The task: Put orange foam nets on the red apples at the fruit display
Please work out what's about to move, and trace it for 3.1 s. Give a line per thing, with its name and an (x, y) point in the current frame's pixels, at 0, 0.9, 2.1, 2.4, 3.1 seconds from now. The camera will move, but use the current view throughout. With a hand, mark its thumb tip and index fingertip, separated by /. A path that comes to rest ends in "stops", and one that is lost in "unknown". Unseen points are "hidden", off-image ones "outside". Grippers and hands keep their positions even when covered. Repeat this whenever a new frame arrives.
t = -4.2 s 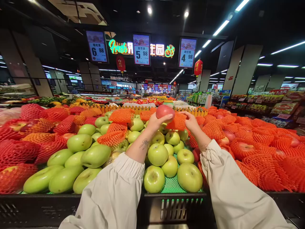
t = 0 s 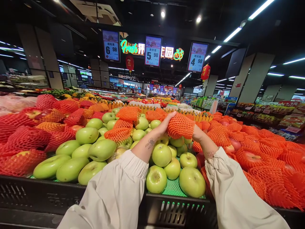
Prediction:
red apple: (177, 125) (178, 121) (182, 123) (182, 121) (196, 114)
orange foam net: (181, 126) (179, 121) (183, 123) (183, 121) (194, 114)
left hand: (177, 110)/(182, 119) (173, 109)/(170, 116) (182, 133)/(182, 110) (182, 132)/(178, 112) (176, 122)/(177, 112)
right hand: (176, 123)/(175, 116) (183, 117)/(183, 111) (185, 115)/(181, 115) (195, 109)/(176, 114) (194, 112)/(197, 110)

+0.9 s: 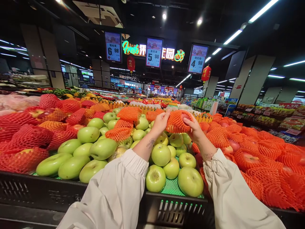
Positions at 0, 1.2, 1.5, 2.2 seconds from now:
red apple: (177, 122) (182, 124) (182, 121) (195, 115)
orange foam net: (178, 122) (182, 124) (182, 121) (193, 115)
left hand: (173, 109)/(170, 117) (182, 134)/(182, 111) (182, 132)/(178, 113) (176, 122)/(177, 113)
right hand: (182, 118)/(183, 112) (185, 116)/(181, 116) (194, 110)/(176, 115) (194, 113)/(196, 111)

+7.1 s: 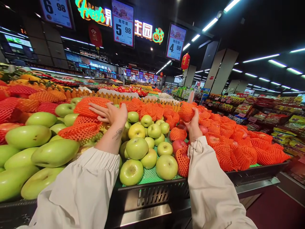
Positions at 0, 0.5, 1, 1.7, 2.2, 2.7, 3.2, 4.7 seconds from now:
red apple: (187, 113) (168, 113) (164, 115) hidden hidden hidden hidden hidden
orange foam net: (186, 112) (166, 113) (162, 114) hidden hidden hidden hidden hidden
orange foam net: hidden (118, 98) (132, 103) (151, 109) (147, 110) (144, 110) (153, 106) (167, 114)
red apple: hidden hidden hidden hidden hidden (179, 107) (158, 119) (170, 117)
right hand: (192, 108)/(190, 107) (163, 119)/(171, 107) (161, 120)/(164, 110) (180, 123)/(182, 121) (178, 129)/(182, 126) (173, 112)/(181, 102) (153, 126)/(155, 110) (164, 109)/(160, 110)

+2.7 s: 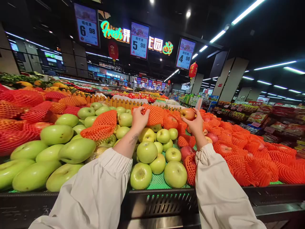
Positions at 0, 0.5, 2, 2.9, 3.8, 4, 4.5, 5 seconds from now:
orange foam net: (154, 116) (164, 112) (177, 120) (166, 115) (167, 121) (169, 121) (170, 119) (168, 118)
red apple: (188, 114) (168, 125) (179, 123) (169, 117) (168, 122) (169, 122) (171, 120) (169, 119)
left hand: (150, 110)/(148, 110) (164, 115)/(162, 113) (171, 118)/(169, 118) (157, 105)/(157, 111) (166, 119)/(164, 114) (167, 119)/(164, 113) (171, 120)/(167, 113) (163, 111)/(155, 109)
right hand: (182, 118)/(190, 109) (163, 132)/(165, 116) (174, 115)/(169, 116) (172, 122)/(171, 112) (165, 129)/(166, 117) (165, 130)/(166, 117) (164, 129)/(171, 118) (164, 129)/(171, 120)

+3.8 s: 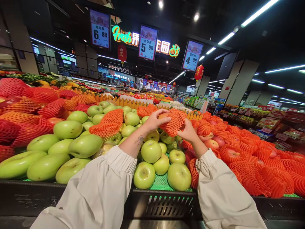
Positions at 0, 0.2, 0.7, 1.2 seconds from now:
left hand: (172, 119)/(170, 114) (172, 119)/(170, 113) (176, 120)/(172, 113) (168, 111)/(161, 109)
right hand: (170, 130)/(171, 117) (170, 130)/(171, 118) (169, 130)/(176, 119) (168, 130)/(176, 120)

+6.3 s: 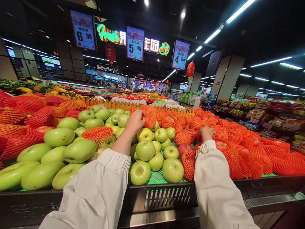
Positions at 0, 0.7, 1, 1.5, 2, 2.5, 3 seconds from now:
orange foam net: (149, 117) (156, 119) (156, 121) hidden hidden hidden hidden
red apple: (202, 135) (173, 116) (165, 130) (163, 130) (164, 125) stops
left hand: (144, 119)/(145, 117) (151, 120)/(149, 118) (153, 122)/(153, 117) (161, 121)/(161, 122) (165, 137)/(168, 118) (165, 136)/(166, 119) (165, 134)/(165, 115)
right hand: (196, 134)/(202, 129) (167, 124)/(175, 108) (170, 138)/(160, 123) (163, 138)/(159, 123) (162, 133)/(162, 118) (169, 121)/(171, 119) (174, 119)/(173, 118)

